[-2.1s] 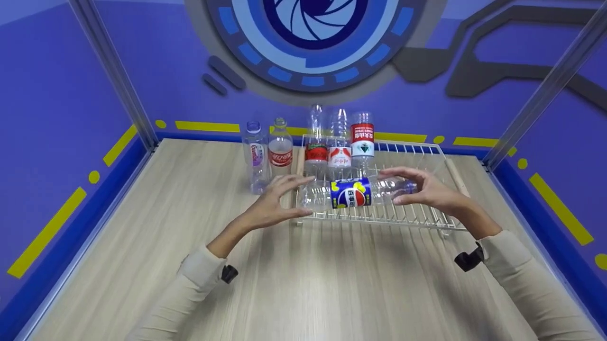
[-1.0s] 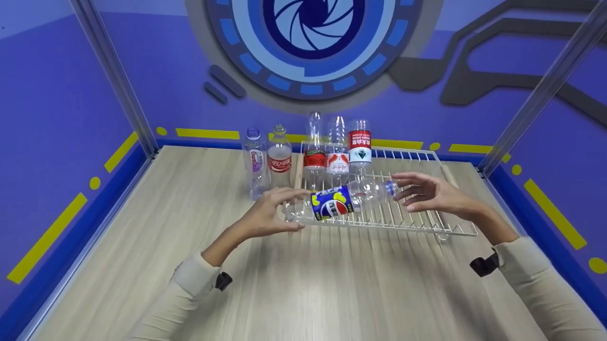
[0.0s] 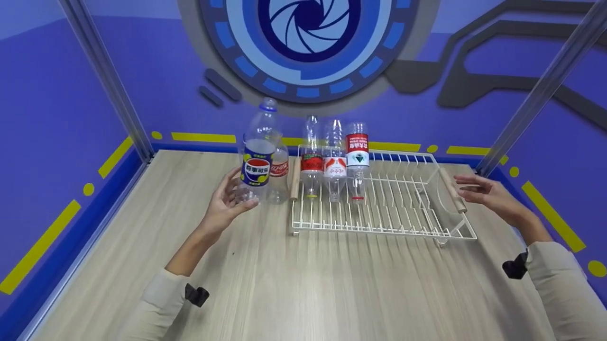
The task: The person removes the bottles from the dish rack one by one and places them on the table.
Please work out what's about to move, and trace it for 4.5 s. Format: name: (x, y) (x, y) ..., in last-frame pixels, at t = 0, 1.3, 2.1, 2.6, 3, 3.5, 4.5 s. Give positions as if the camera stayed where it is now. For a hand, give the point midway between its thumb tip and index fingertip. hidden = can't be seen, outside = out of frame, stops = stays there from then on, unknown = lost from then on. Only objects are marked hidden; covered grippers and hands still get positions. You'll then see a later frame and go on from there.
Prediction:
clear Pepsi bottle with blue label: (259, 157) (220, 169) (226, 173) stops
left hand: (252, 188) (227, 189) (231, 193) (220, 194) (228, 204) (274, 207) (299, 205)

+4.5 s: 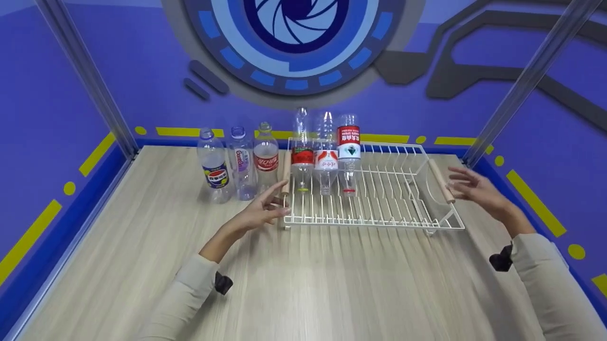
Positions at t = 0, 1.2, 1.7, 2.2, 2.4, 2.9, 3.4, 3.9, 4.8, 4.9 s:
Nongfu Spring bottle with red and white label and green logo: (349, 152) (349, 152) (349, 152) (348, 152) (348, 152) (354, 152) (361, 151) (364, 149) (370, 145) (372, 144)
right hand: (450, 179) (381, 158) (364, 168) (352, 172) (352, 172) (365, 167) (374, 166) (381, 163) (394, 155) (397, 154)

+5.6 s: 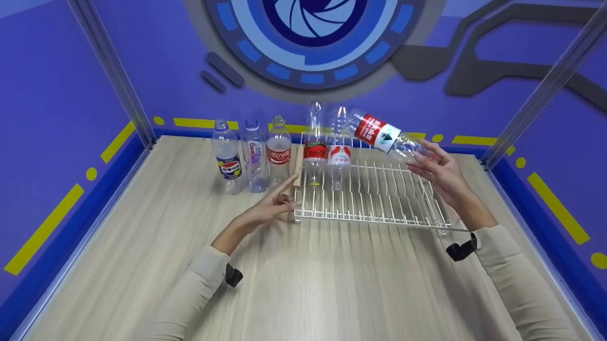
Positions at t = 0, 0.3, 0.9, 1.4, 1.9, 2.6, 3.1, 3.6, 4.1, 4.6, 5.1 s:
Nongfu Spring bottle with red and white label and green logo: (388, 139) (379, 143) (360, 164) (353, 179) (346, 193) (344, 194) (318, 174) (263, 141) (209, 129) (181, 135) (170, 143)
left hand: (301, 192) (300, 192) (300, 192) (300, 190) (313, 198) (314, 202) (293, 190) (244, 171) (211, 164) (192, 168) (189, 169)
right hand: (420, 152) (411, 155) (392, 171) (387, 183) (382, 192) (384, 191) (418, 181) (453, 178) (460, 182) (462, 191) (462, 191)

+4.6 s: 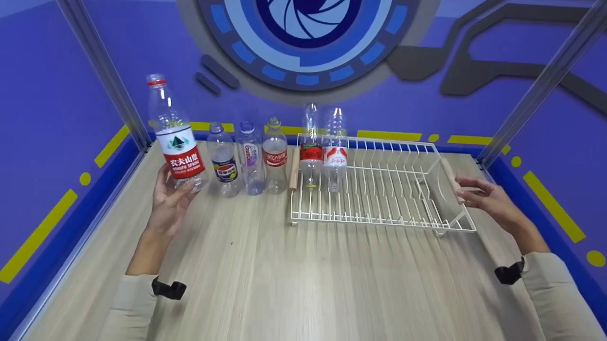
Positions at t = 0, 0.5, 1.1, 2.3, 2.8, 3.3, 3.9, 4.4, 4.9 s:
Nongfu Spring bottle with red and white label and green logo: (175, 138) (164, 147) (169, 163) (197, 169) stops
left hand: (187, 172) (184, 173) (187, 180) (204, 187) (201, 187) (201, 196) (253, 204) (293, 191) (301, 194)

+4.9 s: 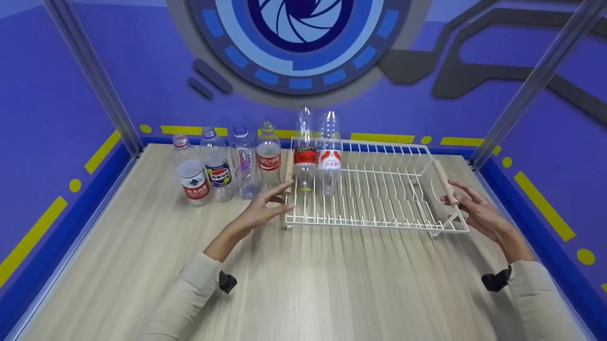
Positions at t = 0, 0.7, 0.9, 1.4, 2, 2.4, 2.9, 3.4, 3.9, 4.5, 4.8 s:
ribbed clear bottle with white and orange-red label: (329, 152) (329, 152) (329, 152) (329, 152) (329, 152) (329, 152) (328, 152) (335, 150) (362, 147) (368, 141) (359, 158)
left hand: (296, 197) (296, 199) (296, 199) (296, 199) (297, 185) stops
right hand: (454, 192) (452, 181) (441, 167) (393, 158) (355, 174) (342, 173) (331, 178) (342, 167) (375, 161) (399, 152) (393, 162)

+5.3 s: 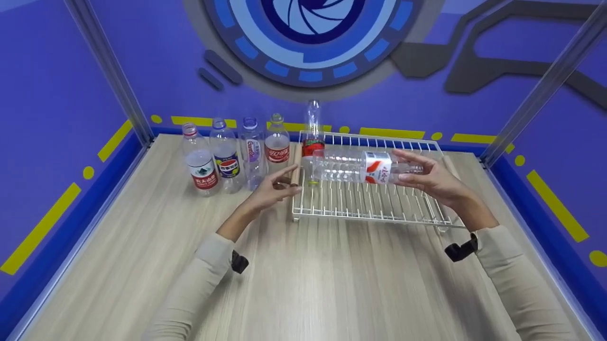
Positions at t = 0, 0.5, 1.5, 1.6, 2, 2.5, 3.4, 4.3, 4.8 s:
ribbed clear bottle with white and orange-red label: (363, 167) (357, 181) (344, 192) (344, 192) (321, 181) (270, 155) (157, 145) (171, 175) (172, 171)
left hand: (302, 181) (302, 187) (318, 199) (316, 198) (297, 191) (245, 177) (179, 170) (178, 194) (181, 188)
right hand: (398, 169) (394, 181) (382, 188) (384, 187) (407, 174) (452, 172) (458, 182) stops

